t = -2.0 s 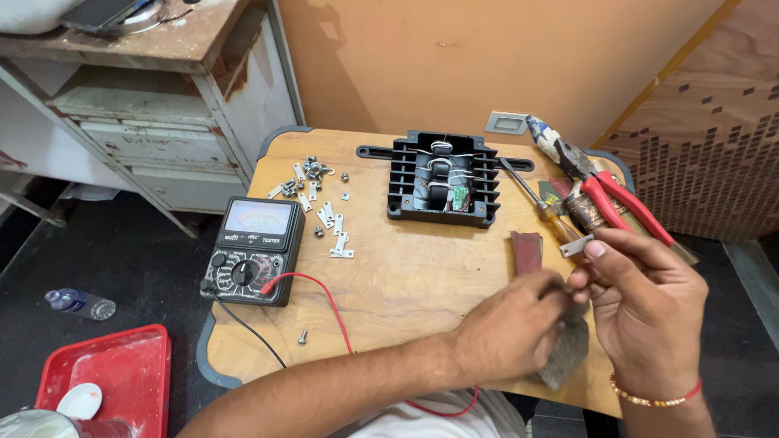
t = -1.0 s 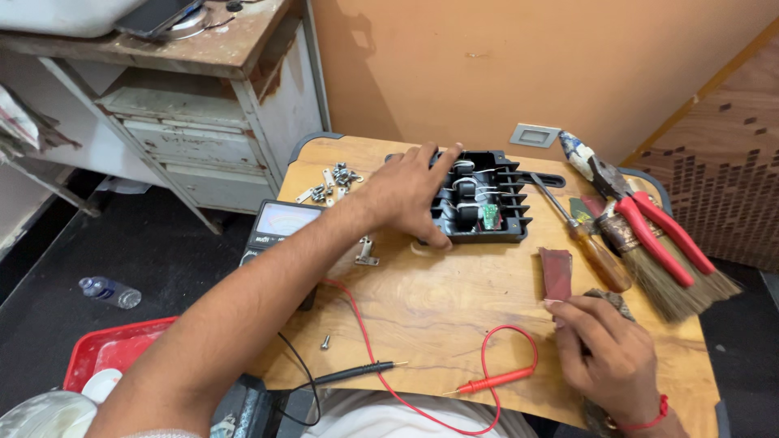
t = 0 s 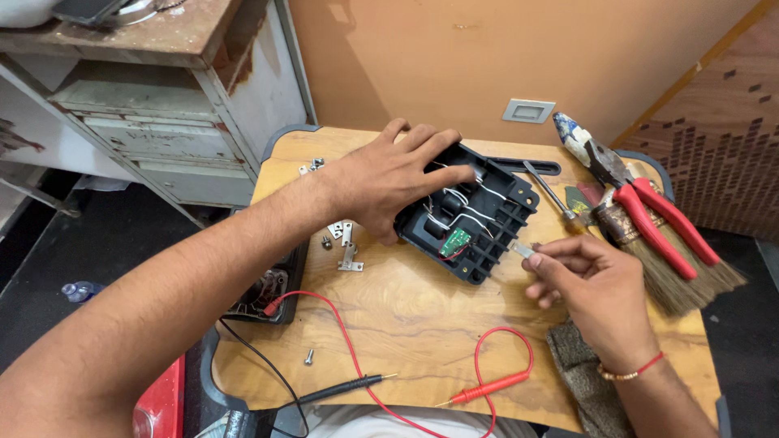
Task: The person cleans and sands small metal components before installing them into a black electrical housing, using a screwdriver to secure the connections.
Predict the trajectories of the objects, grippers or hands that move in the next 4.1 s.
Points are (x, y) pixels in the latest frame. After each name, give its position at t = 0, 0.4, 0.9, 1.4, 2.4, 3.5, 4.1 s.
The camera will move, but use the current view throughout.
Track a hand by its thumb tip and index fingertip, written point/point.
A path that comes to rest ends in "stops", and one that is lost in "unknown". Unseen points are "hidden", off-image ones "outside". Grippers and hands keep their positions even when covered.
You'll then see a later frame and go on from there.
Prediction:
black electrical housing: (466, 214) (463, 216) (457, 223) (458, 228) (467, 224) (470, 198) (469, 202)
flat metal terminal strip: (522, 249) (502, 243) (491, 247) (476, 257) (474, 243) stops
left hand: (385, 236)/(474, 175) (383, 240)/(470, 182) (372, 238)/(465, 190) (372, 216)/(501, 208) (386, 204)/(511, 219) (414, 162)/(525, 155) (312, 248)/(314, 235)
right hand: (539, 261)/(537, 255) (514, 248)/(528, 239) (515, 253)/(522, 241) (505, 285)/(513, 269) (484, 284)/(503, 252) (481, 258)/(501, 228) (492, 255)/(511, 227)

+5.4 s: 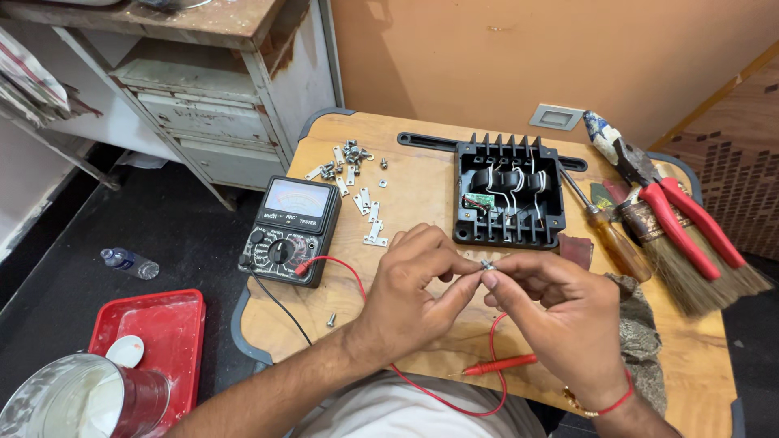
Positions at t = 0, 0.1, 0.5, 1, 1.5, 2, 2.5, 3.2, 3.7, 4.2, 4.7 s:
reddish sandpaper piece: (576, 252) (576, 252) (576, 252) (576, 252) (576, 252) (571, 253) (605, 247) (546, 276) (534, 274) (531, 285) (539, 278)
small square metal washer: (484, 264) (483, 262) (476, 248) (490, 278) (491, 292) (498, 315) (494, 272) (532, 268) hidden hidden hidden
small silver screw: (489, 265) (489, 265) (517, 267) (493, 279) (489, 264) (489, 264) hidden hidden hidden hidden hidden
left hand: (477, 281)/(471, 273) (474, 274)/(469, 269) (471, 260)/(472, 255) (452, 290)/(477, 276) (477, 295)/(484, 283) (494, 313)/(488, 314) (490, 275)/(492, 276) (521, 272)/(527, 272) (513, 263)/(520, 257) (514, 277)/(522, 269) (514, 278)/(525, 267)
right hand: (491, 280)/(492, 265) (494, 279)/(501, 264) (525, 281)/(526, 271) (502, 279)/(497, 270) (498, 296)/(497, 300) (543, 264)/(600, 247) (617, 246)/(593, 226) (549, 274)/(565, 234) (542, 278)/(551, 240) (538, 286)/(555, 252) (540, 279)/(559, 248)

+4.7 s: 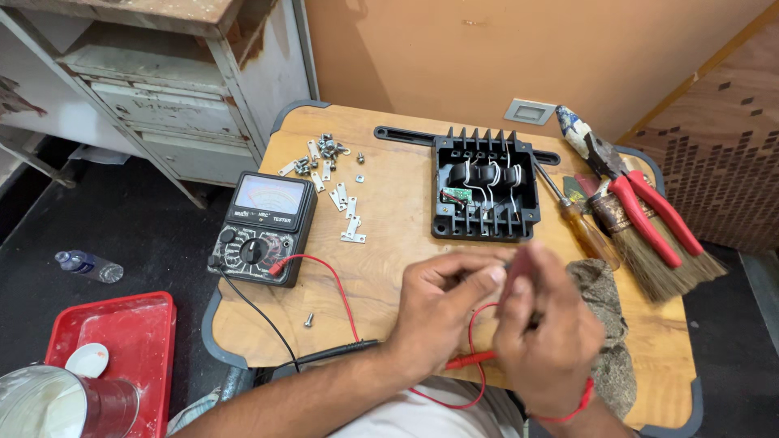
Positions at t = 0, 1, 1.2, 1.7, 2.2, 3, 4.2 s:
reddish sandpaper piece: (520, 275) (591, 257) (523, 282) (521, 282) (518, 280) (517, 257) (521, 285)
small square metal washer: hidden (505, 276) (509, 272) (512, 273) hidden hidden (495, 258)
left hand: (496, 276)/(507, 265) (493, 281)/(502, 283) (495, 278)/(506, 277) (489, 272)/(505, 283) (492, 275)/(499, 273) (495, 272)/(499, 267) (479, 263)/(487, 257)
right hand: (522, 276)/(541, 245) (609, 248)/(621, 212) (539, 278)/(553, 245) (527, 283)/(546, 249) (524, 280)/(538, 244) (524, 262)/(526, 231) (520, 280)/(529, 264)

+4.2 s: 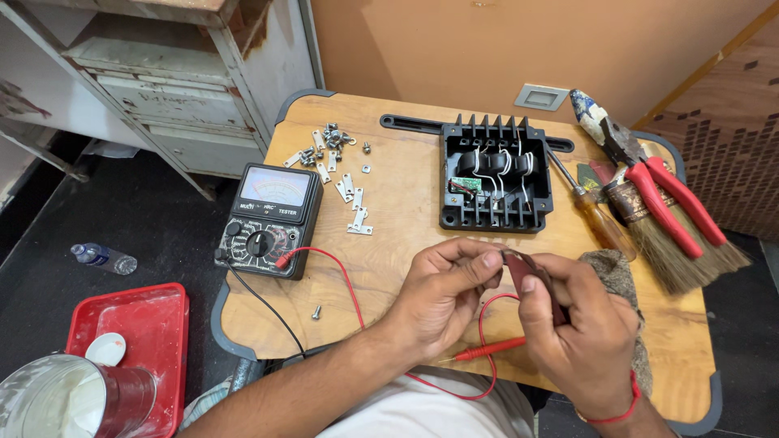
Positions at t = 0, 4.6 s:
reddish sandpaper piece: (532, 282) (572, 256)
left hand: (487, 258)/(496, 252) outside

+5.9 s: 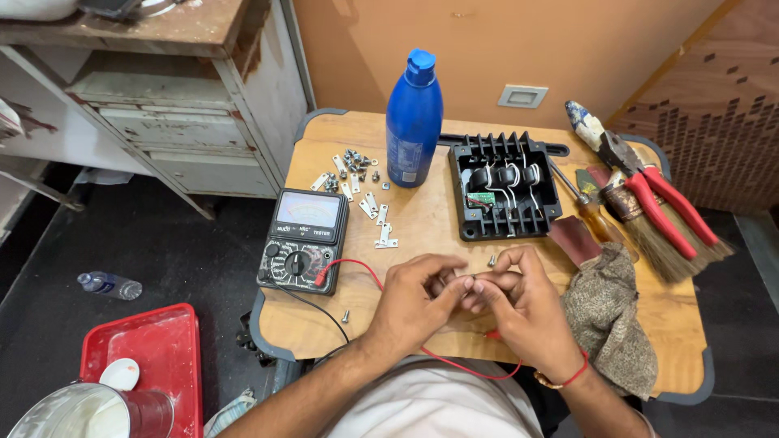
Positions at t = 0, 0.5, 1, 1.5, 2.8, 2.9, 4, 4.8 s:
small square metal washer: (471, 281) (458, 264) (464, 257) (460, 284) (471, 274) (476, 283) (451, 247) (444, 254)
small silver screw: (492, 260) (492, 260) (493, 264) (472, 292) (476, 277) (481, 284) (454, 249) (448, 255)
left hand: (465, 282)/(465, 268) (456, 267)/(451, 267) (458, 261)/(460, 259) (453, 278)/(462, 269) (466, 280)/(474, 273) (468, 283)/(480, 277) (444, 253)/(448, 252) (439, 260)/(442, 261)
right hand: (481, 283)/(492, 270) (513, 264)/(507, 250) (503, 265)/(492, 254) (487, 288)/(479, 275) (487, 276)/(482, 262) (487, 281)/(480, 266) (415, 53)/(399, 53) (418, 137)/(461, 49)

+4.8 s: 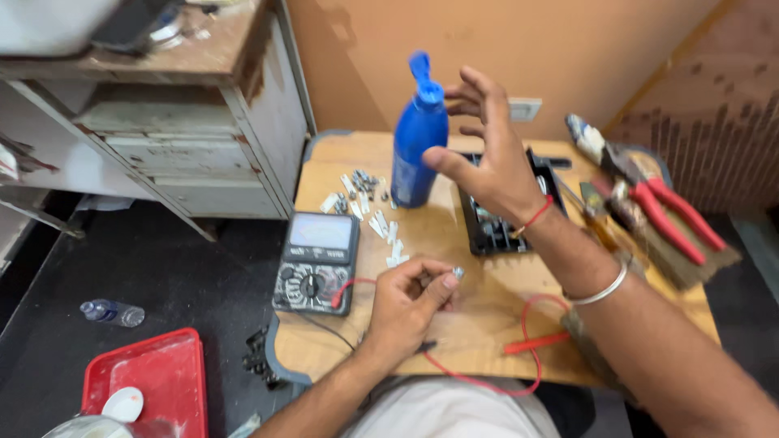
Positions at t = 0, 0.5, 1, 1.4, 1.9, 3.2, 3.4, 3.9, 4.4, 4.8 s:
small square metal washer: (458, 273) (458, 270) (489, 278) (504, 272) (514, 265) (521, 267) (522, 268) (524, 270) stops
small silver screw: (458, 273) (458, 270) (489, 278) (504, 272) (514, 265) (521, 267) (522, 268) (524, 270) stops
blue flip-top oil bottle: (419, 146) (441, 134) (582, 239) (580, 252) (599, 239) (610, 236) stops
left hand: (453, 279)/(455, 279) (456, 276)/(460, 272) (482, 289)/(487, 278) (496, 283)/(506, 277) (504, 274)/(517, 266) (510, 277)/(522, 263) (512, 278)/(523, 264) (516, 280)/(527, 268) (517, 281)/(528, 269) (522, 279)/(532, 264)
right hand: (430, 159)/(467, 75) (410, 178)/(458, 99) (565, 266)/(585, 192) (584, 270)/(571, 214) (610, 262)/(585, 208) (626, 268)/(595, 206) (629, 266)/(595, 208) (628, 263)/(592, 210) stops

